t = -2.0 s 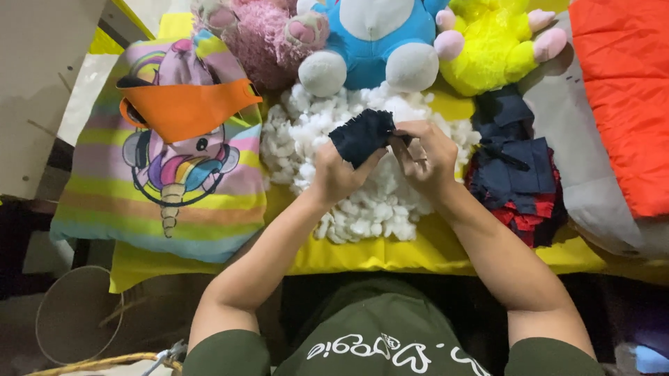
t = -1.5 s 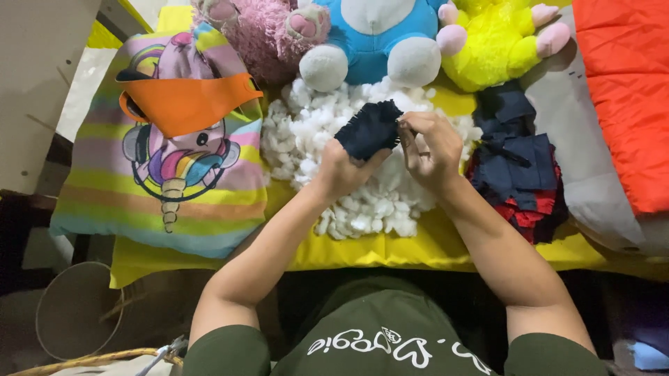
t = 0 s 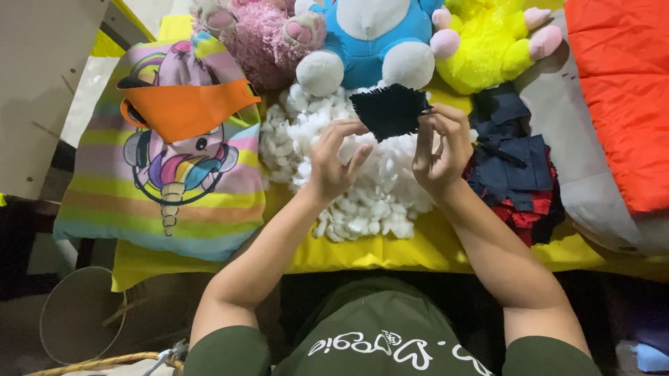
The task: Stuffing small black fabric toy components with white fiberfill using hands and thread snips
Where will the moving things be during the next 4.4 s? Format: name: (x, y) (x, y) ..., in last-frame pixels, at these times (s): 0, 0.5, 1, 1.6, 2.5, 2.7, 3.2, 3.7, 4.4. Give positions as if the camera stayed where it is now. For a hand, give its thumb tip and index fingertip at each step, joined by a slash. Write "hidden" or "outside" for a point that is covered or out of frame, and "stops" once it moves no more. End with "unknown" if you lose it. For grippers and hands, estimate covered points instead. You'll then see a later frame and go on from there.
navy fabric piece with notched edges: (390, 111) (381, 117) (391, 123) (385, 117) (384, 126) (383, 127) (380, 135) (359, 125) (359, 126)
left hand: (368, 144)/(367, 128) (367, 139)/(358, 125) (362, 134)/(363, 133) (377, 148)/(368, 150) (362, 140)/(366, 140) (360, 140)/(367, 144) (385, 167)/(379, 141) (357, 137)/(351, 157) (367, 142)/(361, 153)
right hand: (426, 119)/(421, 119) (409, 125)/(417, 120) (385, 128)/(415, 101) (382, 138)/(388, 137) (390, 136)/(389, 142) (394, 136)/(394, 140) (376, 152)/(379, 154) (383, 139)/(394, 128) (391, 131)/(388, 129)

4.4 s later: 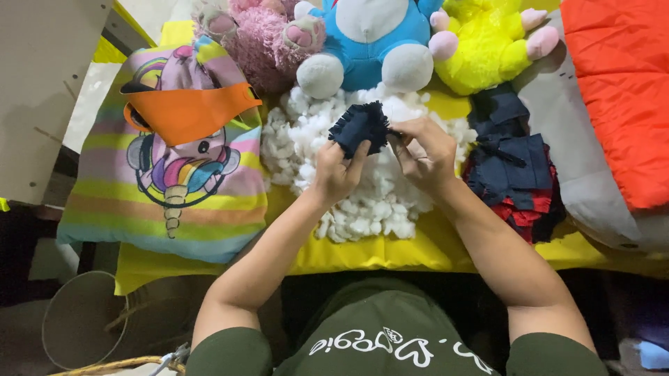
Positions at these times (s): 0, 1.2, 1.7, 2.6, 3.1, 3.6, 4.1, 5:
left hand: (367, 143)/(362, 154) (369, 138)/(354, 162) (376, 142)/(370, 139) (373, 138)/(367, 149) (372, 145)/(370, 152) (373, 143)/(363, 151) (377, 142)/(374, 146) (377, 143)/(375, 142)
right hand: (391, 132)/(388, 130) (389, 128)/(390, 128) (380, 138)/(382, 137) (379, 140)/(382, 140) (383, 146)/(380, 146) (381, 149)/(380, 141) (387, 147)/(381, 147) (385, 146)/(385, 149)

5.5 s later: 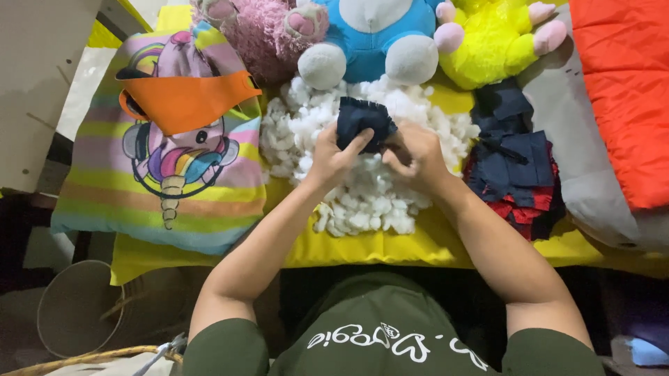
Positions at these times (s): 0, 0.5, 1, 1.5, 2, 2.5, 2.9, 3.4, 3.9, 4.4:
navy fabric piece with notched edges: (364, 122) (362, 131) (364, 129) (396, 114) (399, 114) (376, 125) (382, 126) (404, 96) (561, 111) (533, 133)
left hand: (369, 133)/(364, 135) (359, 129)/(365, 147) (374, 133)/(372, 145) (373, 134)/(371, 122) (377, 141)/(350, 97) (352, 126)/(355, 119) (364, 130)/(353, 118) (408, 175)/(407, 162) (404, 166)/(399, 156) (406, 161)/(400, 155)
right hand: (378, 151)/(382, 142) (390, 131)/(387, 129) (380, 133)/(382, 129) (427, 115)/(423, 109) (406, 117)/(411, 119) (387, 128)/(393, 118) (384, 129)/(392, 124) (417, 110)/(419, 118) (574, 136)/(564, 105) (530, 207)/(537, 182)

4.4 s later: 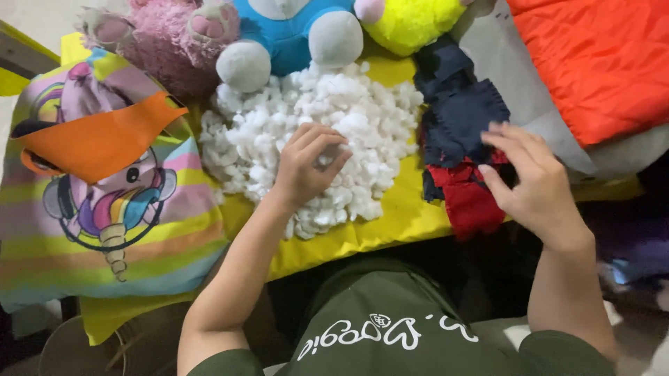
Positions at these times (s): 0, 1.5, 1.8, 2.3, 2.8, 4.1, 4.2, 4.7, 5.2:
red fabric piece: (474, 207) (460, 134) (444, 139) (463, 134) stops
navy fabric piece: (443, 65) (443, 65) (443, 65) (441, 66) (330, 148) (304, 134) (311, 135) (326, 108) (321, 117)
left hand: (351, 150)/(344, 145) (344, 151)/(338, 146) (344, 151)/(338, 146) (344, 152)/(338, 146) (343, 155)/(328, 130) (290, 130)/(282, 132) (299, 133)/(290, 137) (342, 147)/(351, 134) (313, 128)/(313, 119)
right hand: (485, 166)/(486, 139) (455, 148)/(479, 113) (436, 140)/(439, 105) (458, 62)/(452, 55) (351, 150)/(338, 141) (312, 149)/(315, 109) (312, 144)/(316, 115) (343, 125)/(350, 107) (328, 131)/(340, 111)

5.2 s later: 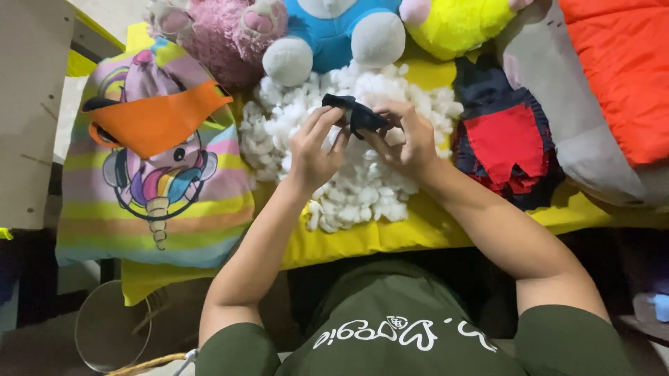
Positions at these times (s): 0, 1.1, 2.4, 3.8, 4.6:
navy fabric piece: (355, 113) (354, 125) (360, 113) (342, 117) (388, 91)
left hand: (346, 122)/(347, 113) (347, 139)/(349, 125) (352, 132)/(351, 124) (339, 131)/(331, 133) (349, 143)/(353, 140)
right hand: (361, 127)/(375, 108) (366, 122)/(360, 123) (376, 110)/(372, 108) (358, 127)/(354, 135) (402, 94)/(406, 93)

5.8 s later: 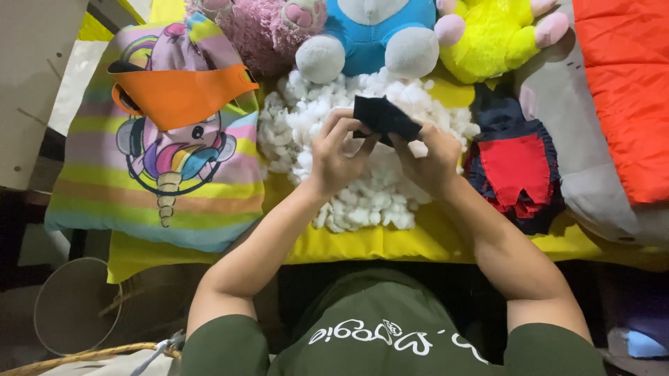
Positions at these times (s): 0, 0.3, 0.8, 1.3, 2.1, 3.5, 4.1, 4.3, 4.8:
navy fabric piece: (384, 119) (392, 115) (368, 119) (377, 133) (513, 153) (508, 189) stops
navy fabric piece: (498, 110) (498, 110) (498, 110) (498, 110) (498, 110) (491, 106) (385, 100) (375, 102) (381, 107)
left hand: (377, 131)/(370, 132) (376, 133)/(377, 121) (375, 138)/(370, 122) (372, 136)/(372, 130) (377, 134)/(384, 132) (373, 136)/(378, 136) (377, 133)/(354, 88) (376, 132)/(359, 92) (376, 132)/(372, 104)
right hand: (395, 132)/(404, 123) (411, 121)/(413, 119) (387, 134)/(384, 119) (388, 137)/(389, 130) (531, 160)/(539, 145) (496, 120)/(505, 95) (397, 112)/(402, 105) (380, 130)/(389, 119) (388, 134)/(393, 124)

